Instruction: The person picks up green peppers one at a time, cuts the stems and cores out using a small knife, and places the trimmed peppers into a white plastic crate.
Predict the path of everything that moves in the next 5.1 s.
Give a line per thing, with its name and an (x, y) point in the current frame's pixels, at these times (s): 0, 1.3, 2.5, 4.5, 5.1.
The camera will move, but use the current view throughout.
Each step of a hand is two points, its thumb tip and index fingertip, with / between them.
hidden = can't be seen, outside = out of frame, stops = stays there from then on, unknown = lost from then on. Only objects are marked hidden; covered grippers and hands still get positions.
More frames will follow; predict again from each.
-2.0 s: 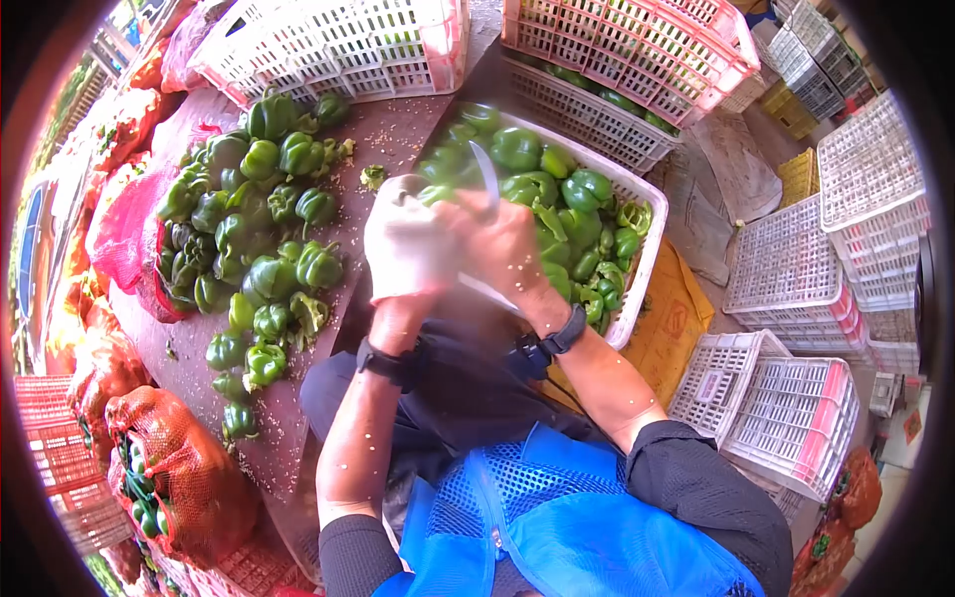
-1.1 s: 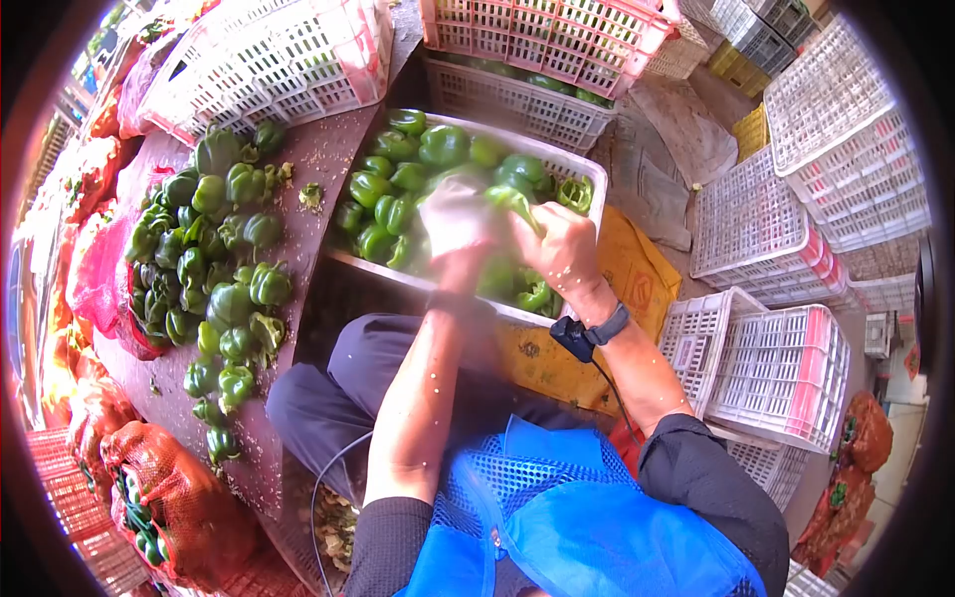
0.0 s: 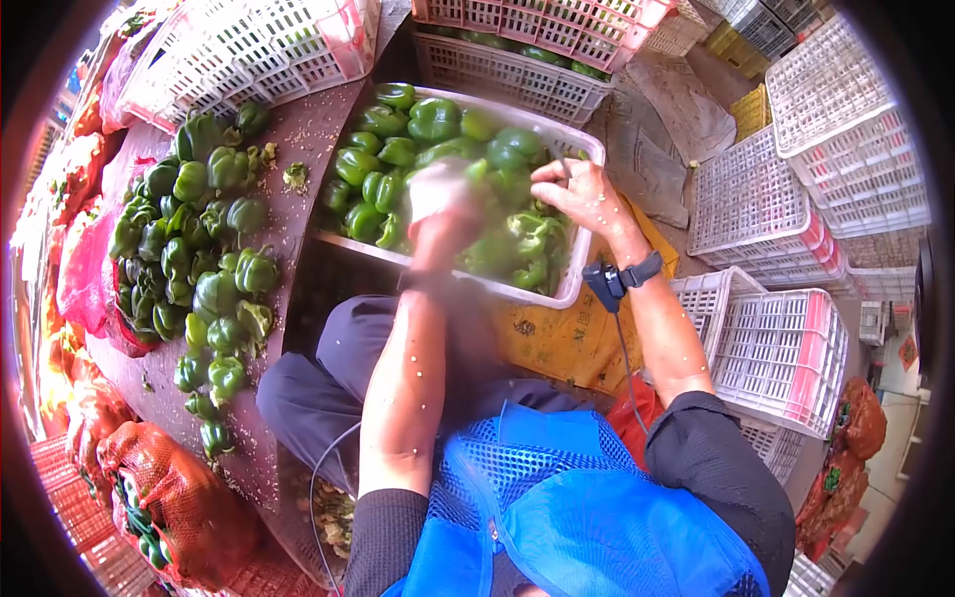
small curved knife: hidden (538, 174) (477, 122) (321, 186) (405, 157)
green bell pepper: (480, 182) (508, 220) (447, 164) hidden hidden
green bell pepper: (255, 272) (255, 272) (255, 272) (334, 216) (401, 177)
left hand: (479, 204)/(472, 183) (502, 235)/(507, 214) (433, 165)/(425, 169) (312, 222)/(306, 186) (401, 189)/(390, 173)
right hand: (534, 195)/(530, 182) (520, 217)/(511, 202) (440, 176)/(435, 168) (314, 215)/(306, 173) (373, 187)/(375, 161)

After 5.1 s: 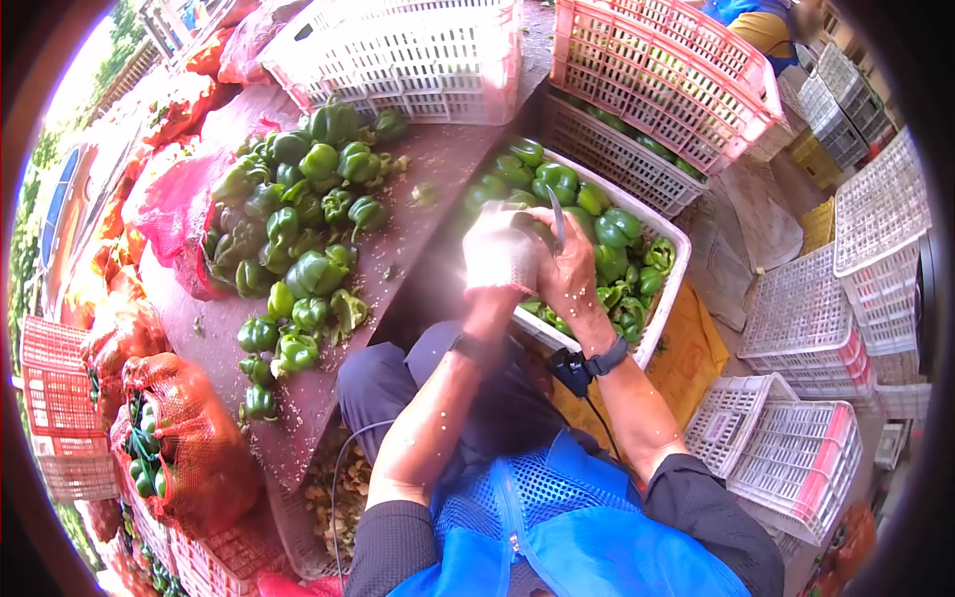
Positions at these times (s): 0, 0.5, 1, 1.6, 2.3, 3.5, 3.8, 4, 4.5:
small curved knife: (557, 218) (609, 233) (653, 269) (621, 234) (702, 241) (419, 180) (438, 198) (426, 229) (443, 213)
green bell pepper: (531, 230) (560, 241) (557, 235) (587, 243) (621, 243) hidden hidden hidden hidden
green bell pepper: (369, 212) (369, 212) (369, 212) (369, 212) (369, 212) (380, 209) (396, 220) (418, 225) (438, 236)
left hand: (531, 241)/(525, 224) (562, 250)/(548, 243) (569, 228)/(552, 215) (592, 259)/(586, 236) (624, 241)/(635, 227) (349, 209)/(352, 197) (381, 208)/(386, 200) (383, 213)/(389, 204) (420, 245)/(418, 213)
right hand: (525, 234)/(529, 213) (575, 244)/(570, 234) (633, 266)/(642, 245) (605, 257)/(602, 239) (664, 256)/(666, 239) (389, 204)/(388, 197) (416, 217)/(414, 230) (422, 238)/(433, 276) (440, 241)/(437, 209)

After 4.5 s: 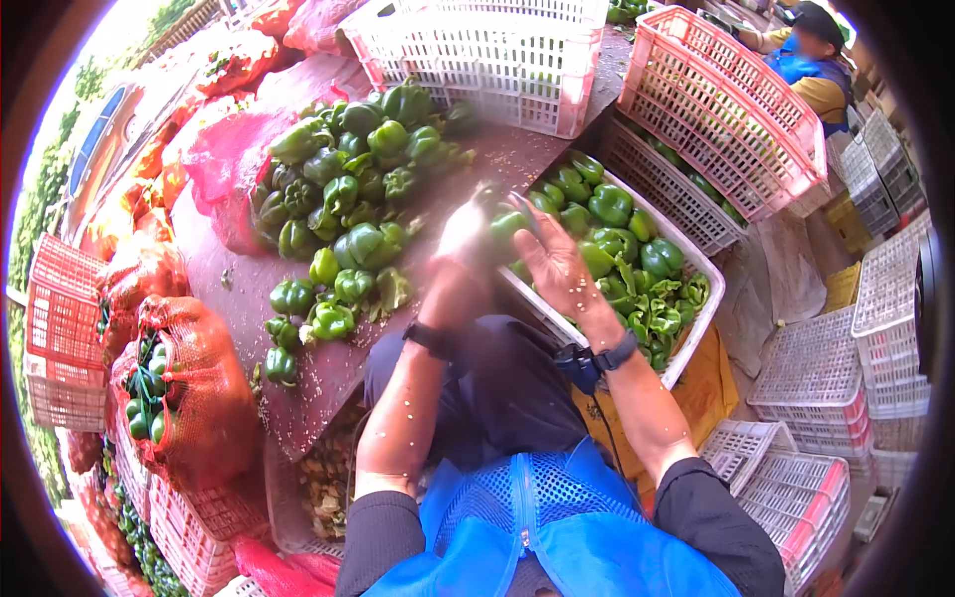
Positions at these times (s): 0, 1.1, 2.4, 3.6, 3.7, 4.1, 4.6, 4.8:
small curved knife: (524, 209) (642, 233) (662, 265) (481, 200) (408, 198) (420, 188) (435, 176) (575, 226)
green bell pepper: (507, 231) (563, 253) (634, 268) hidden hidden hidden hidden hidden
green bell pepper: hidden hidden hidden hidden hidden (354, 242) (393, 196) (517, 235)
large green bell pepper: (367, 245) (367, 245) (367, 245) (367, 245) (367, 245) (375, 243) (385, 241) (388, 241)
left hand: (497, 235)/(501, 204) (555, 239)/(538, 227) (628, 287)/(635, 259) (441, 241)/(431, 217) (362, 256)/(360, 242) (301, 268)/(305, 260) (363, 230)/(368, 220) (396, 237)/(389, 241)
right hand: (520, 234)/(516, 205) (591, 238)/(582, 232) (633, 284)/(647, 270) (460, 244)/(458, 212) (402, 246)/(406, 212) (359, 252)/(372, 224) (414, 207)/(406, 207) (563, 254)/(552, 249)

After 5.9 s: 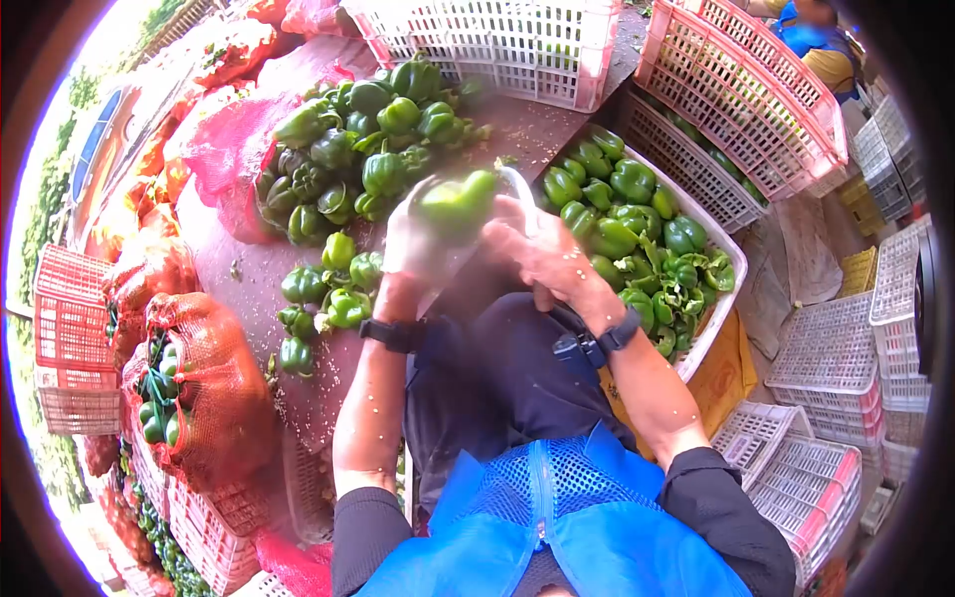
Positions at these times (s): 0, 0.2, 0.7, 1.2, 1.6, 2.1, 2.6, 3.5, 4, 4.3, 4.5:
small curved knife: (524, 200) (529, 181) (526, 240) (537, 221) (554, 199) (557, 204) (532, 207) (492, 211) (460, 166) (454, 160) (446, 165)
large green bell pepper: (457, 204) (480, 208) (484, 230) (507, 237) (522, 250) (526, 249) (514, 219) (470, 231) (451, 235) stops
left hand: (475, 227)/(462, 185) (490, 219)/(486, 185) (499, 233)/(479, 218) (500, 224)/(491, 196) (516, 243)/(504, 208) (514, 251)/(504, 219) (512, 256)/(492, 227) (459, 228)/(445, 205) (430, 223)/(415, 211) (422, 221)/(408, 213) (434, 202)/(422, 196)
right hand: (492, 232)/(496, 216) (484, 240)/(486, 200) (494, 267)/(504, 199) (516, 240)/(503, 203) (525, 250)/(515, 212) (533, 238)/(527, 212) (525, 226)/(527, 201) (467, 220)/(469, 206) (462, 197)/(452, 175) (456, 194)/(445, 178) (446, 196)/(435, 190)

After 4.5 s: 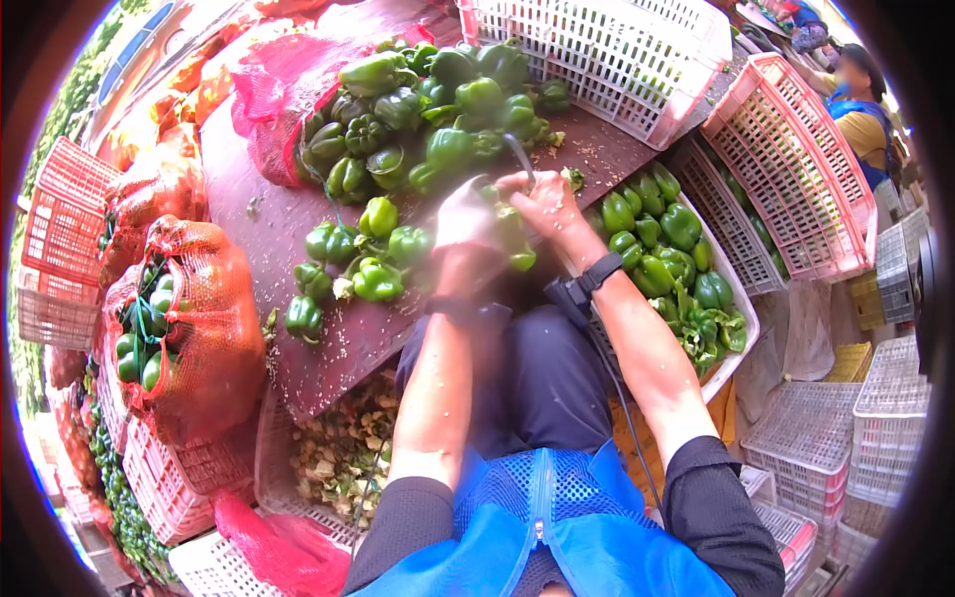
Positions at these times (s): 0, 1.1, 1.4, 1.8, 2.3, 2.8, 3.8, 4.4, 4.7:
small curved knife: (522, 161) (766, 343) (754, 350) (735, 360) (716, 369) (671, 346) (628, 216) (671, 241) (694, 256)
large green bell pepper: (507, 233) (717, 324) hidden hidden hidden hidden hidden hidden hidden
small light green pepper: (379, 216) (379, 216) (379, 216) (379, 216) (373, 204) (367, 190) (586, 230) (598, 235) (588, 235)
left hand: (507, 195)/(493, 185) (717, 301)/(728, 291) (640, 278)/(647, 269) (419, 239)/(420, 222) (381, 201)/(377, 202) (359, 174)/(374, 166) (577, 224)/(583, 194) (601, 261)/(585, 223) (605, 258)/(583, 238)
right hand: (514, 192)/(503, 183) (726, 349)/(731, 330) (688, 399)/(700, 376) (673, 382)/(679, 367) (689, 373)/(682, 373) (646, 363)/(633, 369) (613, 246)/(602, 212) (620, 261)/(628, 238) (639, 259)/(635, 248)

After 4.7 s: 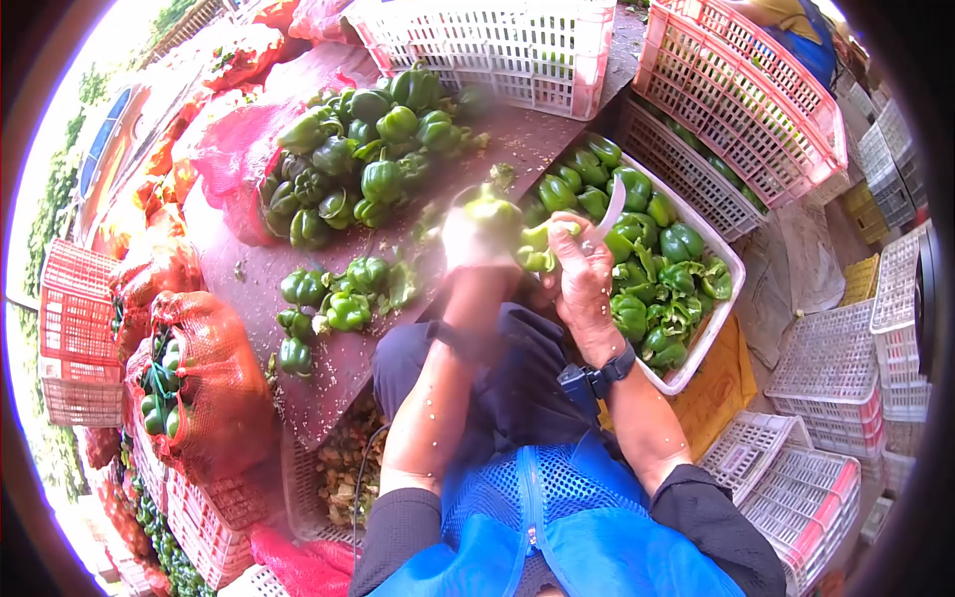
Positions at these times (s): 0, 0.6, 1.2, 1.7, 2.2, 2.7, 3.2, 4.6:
small curved knife: (610, 212) (732, 296) (688, 279) (750, 285) (535, 187) (495, 177) (450, 169) (510, 191)
small light green pepper: (500, 224) (601, 247) (658, 284) (669, 297) hidden hidden hidden hidden
green bell pepper: (382, 181) (382, 181) (382, 181) (382, 181) (382, 181) (377, 183) (392, 190) (469, 218)
left hand: (528, 240)/(508, 227) (593, 227)/(603, 218) (640, 290)/(645, 269) (670, 271)/(678, 255) (451, 219)/(456, 201) (337, 209)/(341, 199) (389, 188)/(390, 174) (487, 232)/(455, 200)
right hand: (551, 232)/(547, 222) (705, 294)/(719, 272) (668, 305)/(671, 281) (709, 293)/(715, 279) (513, 231)/(514, 192) (382, 196)/(379, 160) (425, 215)/(427, 185) (470, 226)/(464, 207)

